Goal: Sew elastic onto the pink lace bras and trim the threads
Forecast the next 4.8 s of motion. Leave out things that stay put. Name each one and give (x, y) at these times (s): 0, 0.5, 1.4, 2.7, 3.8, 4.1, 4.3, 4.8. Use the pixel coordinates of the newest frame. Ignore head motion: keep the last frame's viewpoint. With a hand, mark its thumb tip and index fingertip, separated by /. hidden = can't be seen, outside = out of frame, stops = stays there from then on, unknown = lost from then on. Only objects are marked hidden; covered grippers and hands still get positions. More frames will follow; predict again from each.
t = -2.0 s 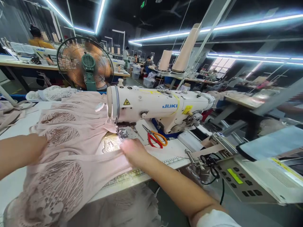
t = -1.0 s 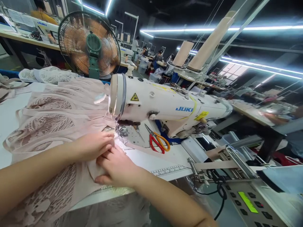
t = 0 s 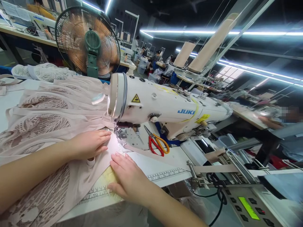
pink lace bra: (57, 151) (58, 148) (60, 145) (56, 149) (49, 142) (48, 140) (48, 132) (58, 125)
right hand: (105, 189)/(109, 164) (107, 185)/(110, 160) (108, 179)/(112, 157) (108, 170)/(112, 152) outside (133, 203)/(131, 193) (123, 198)/(119, 187) (119, 186)/(117, 173)

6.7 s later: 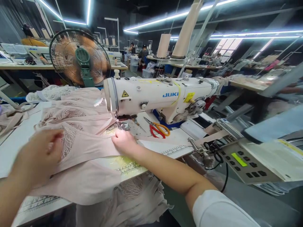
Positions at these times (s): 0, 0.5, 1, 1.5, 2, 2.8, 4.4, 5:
pink lace bra: (71, 154) (68, 166) (68, 163) (66, 162) (62, 159) (60, 158) (76, 153) (75, 147)
left hand: (73, 139)/(78, 134) (119, 145)/(119, 138) (120, 141)/(120, 135) (117, 140)/(118, 141) (113, 143)/(119, 139) (112, 134)/(115, 133) unknown
right hand: (117, 141)/(115, 144) (129, 160)/(124, 154) (128, 161)/(125, 155) (120, 159)/(120, 150) (116, 156)/(117, 147) (116, 155)/(117, 146) (134, 145)/(133, 149) (109, 162)/(103, 152)

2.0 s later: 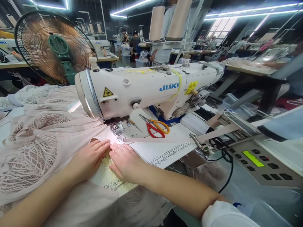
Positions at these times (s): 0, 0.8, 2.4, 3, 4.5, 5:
pink lace bra: (43, 180) (42, 178) (53, 183) (58, 164) (55, 167) (54, 164)
left hand: (104, 152)/(111, 146) (102, 141)/(107, 138) unknown
right hand: (109, 167)/(109, 156) (109, 166)/(109, 154) (128, 155)/(127, 159) (100, 177)/(93, 164) (119, 170)/(116, 152) (120, 169)/(116, 151)

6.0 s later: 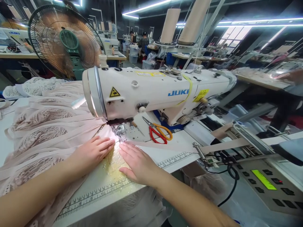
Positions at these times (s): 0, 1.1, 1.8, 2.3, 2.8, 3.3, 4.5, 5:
pink lace bra: (47, 159) (46, 149) (52, 135) (50, 138) (45, 114) stops
pink lace bra: hidden outside outside outside outside (45, 195) (39, 180) (40, 180)
left hand: (107, 152)/(116, 147) (62, 183)/(63, 167) (51, 155)/(58, 145) (37, 158)/(44, 145) outside/(133, 221) outside/(28, 148) (111, 148)/(112, 140) (108, 144)/(110, 142)
right hand: (118, 170)/(117, 152) (125, 198)/(117, 185) (133, 191)/(130, 185) (136, 186)/(128, 182) outside/(157, 226) (116, 154)/(110, 153) (123, 171)/(119, 162) (114, 173)/(112, 161)

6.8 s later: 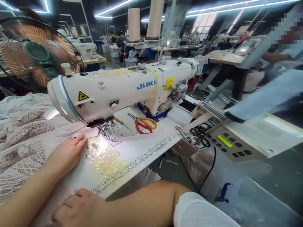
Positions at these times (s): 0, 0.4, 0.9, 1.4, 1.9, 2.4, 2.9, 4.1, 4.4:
pink lace bra: (28, 186) (34, 187) (41, 187) (48, 188) (42, 180) (38, 190) (36, 186) (35, 180) (33, 185)

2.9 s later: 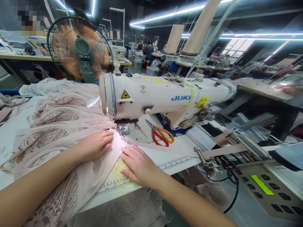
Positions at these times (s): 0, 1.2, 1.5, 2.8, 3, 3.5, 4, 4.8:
pink lace bra: (62, 161) (63, 155) (61, 160) (58, 147) (57, 133) (60, 132) (57, 134) (44, 143)
pink lace bra: hidden hidden hidden (107, 222) (107, 222) (107, 222) (107, 222) outside
left hand: (111, 144)/(114, 139) (111, 147)/(114, 147) (105, 161)/(117, 154) (59, 172)/(63, 163) (60, 149)/(60, 136) (60, 148)/(60, 137) (58, 146)/(58, 137) (65, 167)/(70, 151)
right hand: (120, 173)/(119, 157) (114, 165)/(117, 147) (113, 163)/(116, 146) (145, 207)/(143, 198) (139, 192)/(136, 189) (136, 189)/(132, 180) (141, 199)/(137, 196) outside

